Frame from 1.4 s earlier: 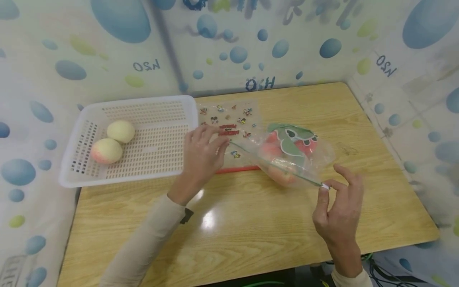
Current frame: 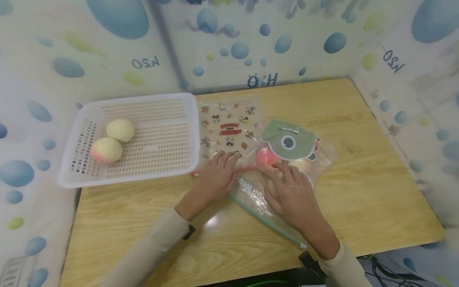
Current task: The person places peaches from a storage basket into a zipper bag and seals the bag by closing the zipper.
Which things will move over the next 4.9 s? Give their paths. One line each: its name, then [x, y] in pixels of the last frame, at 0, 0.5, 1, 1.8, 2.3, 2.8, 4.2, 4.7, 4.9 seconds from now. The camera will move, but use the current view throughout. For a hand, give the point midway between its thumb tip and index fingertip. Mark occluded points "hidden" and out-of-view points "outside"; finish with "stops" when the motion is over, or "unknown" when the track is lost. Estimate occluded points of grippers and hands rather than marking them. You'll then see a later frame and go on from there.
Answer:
green-printed zipper bag of peaches: [285, 171] [288, 168] [307, 154] [327, 122] [326, 125] stops
red-zippered cartoon bag: [231, 134] [231, 134] [231, 134] [231, 134] [231, 134] [234, 132] [251, 135] [248, 132] [245, 136]
left hand: [235, 166] [234, 177] [234, 177] [230, 170] [232, 170] [225, 169] [224, 153] [217, 139] [218, 137]
right hand: [263, 181] [261, 184] [289, 168] [311, 136] [307, 140] [286, 150] [287, 148] [284, 148] [280, 147]

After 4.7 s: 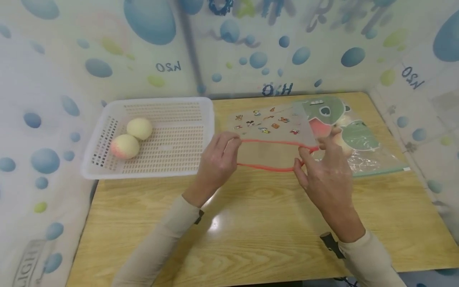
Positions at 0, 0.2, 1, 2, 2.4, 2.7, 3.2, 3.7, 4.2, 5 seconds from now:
red-zippered cartoon bag: [270, 134] [267, 138] [253, 143] [246, 141] stops
pale yellow peach with pink blush: [125, 147] [125, 147] [125, 147] [123, 144] [123, 143] [123, 144] [124, 144] [127, 145] [139, 142] [172, 152]
left hand: [234, 142] [235, 139] [221, 134] [141, 131] [124, 138] [121, 145] [122, 146] [124, 145] [135, 142] [171, 155]
right hand: [299, 155] [295, 153] [273, 152] [272, 151] [272, 153] [270, 157] [270, 163] [277, 167] [274, 167] [272, 166]

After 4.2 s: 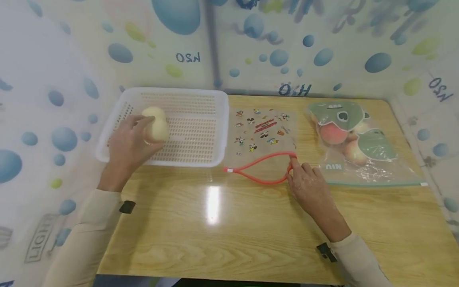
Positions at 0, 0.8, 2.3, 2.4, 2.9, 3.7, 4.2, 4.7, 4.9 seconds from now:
pale yellow peach with pink blush: [156, 131] [189, 144] [265, 180] [269, 169] [263, 155] stops
left hand: [153, 131] [186, 147] [255, 187] [252, 184] [250, 191] [255, 193] [252, 192] [239, 187] [230, 185]

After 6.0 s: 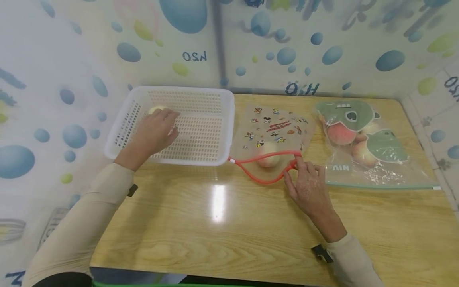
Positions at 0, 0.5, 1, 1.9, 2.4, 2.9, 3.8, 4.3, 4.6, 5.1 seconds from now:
pale yellow peach with red side: [159, 114] [162, 116] [169, 126] [173, 131] [188, 129] [197, 131] [227, 146] [253, 175] [259, 180] [261, 178]
left hand: [174, 121] [162, 122] [167, 125] [173, 132] [185, 130] [194, 132] [221, 151] [244, 182] [251, 185] [255, 181]

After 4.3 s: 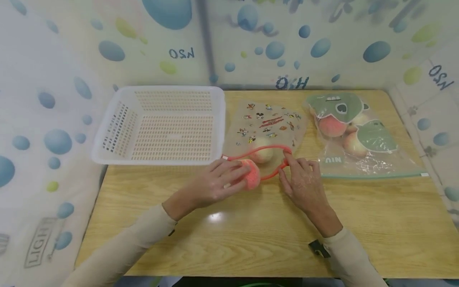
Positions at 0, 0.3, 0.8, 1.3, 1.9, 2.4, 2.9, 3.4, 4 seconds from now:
pale yellow peach with pink blush: [262, 150] [262, 150] [262, 150] [262, 150] [262, 150] [262, 150] [262, 150] [262, 150] [272, 128]
pale yellow peach with red side: [247, 174] [254, 178] [255, 176] [249, 163] [247, 157] [251, 153] [251, 153] [251, 153] [257, 129]
left hand: [238, 181] [246, 184] [249, 179] [248, 178] [246, 184] [239, 184] [220, 166] [223, 161] [222, 139]
right hand: [278, 162] [276, 165] [277, 165] [278, 169] [281, 165] [285, 163] [290, 160] [295, 158] [316, 145]

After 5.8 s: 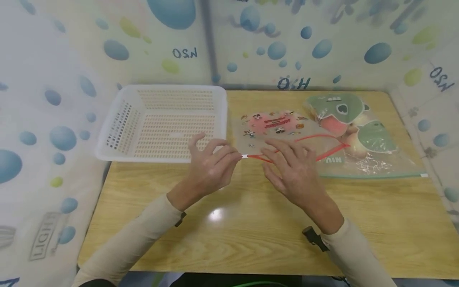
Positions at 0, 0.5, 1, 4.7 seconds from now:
left hand: [235, 155] [234, 155] [235, 156] [223, 156]
right hand: [262, 157] [240, 157] [242, 157] [262, 154]

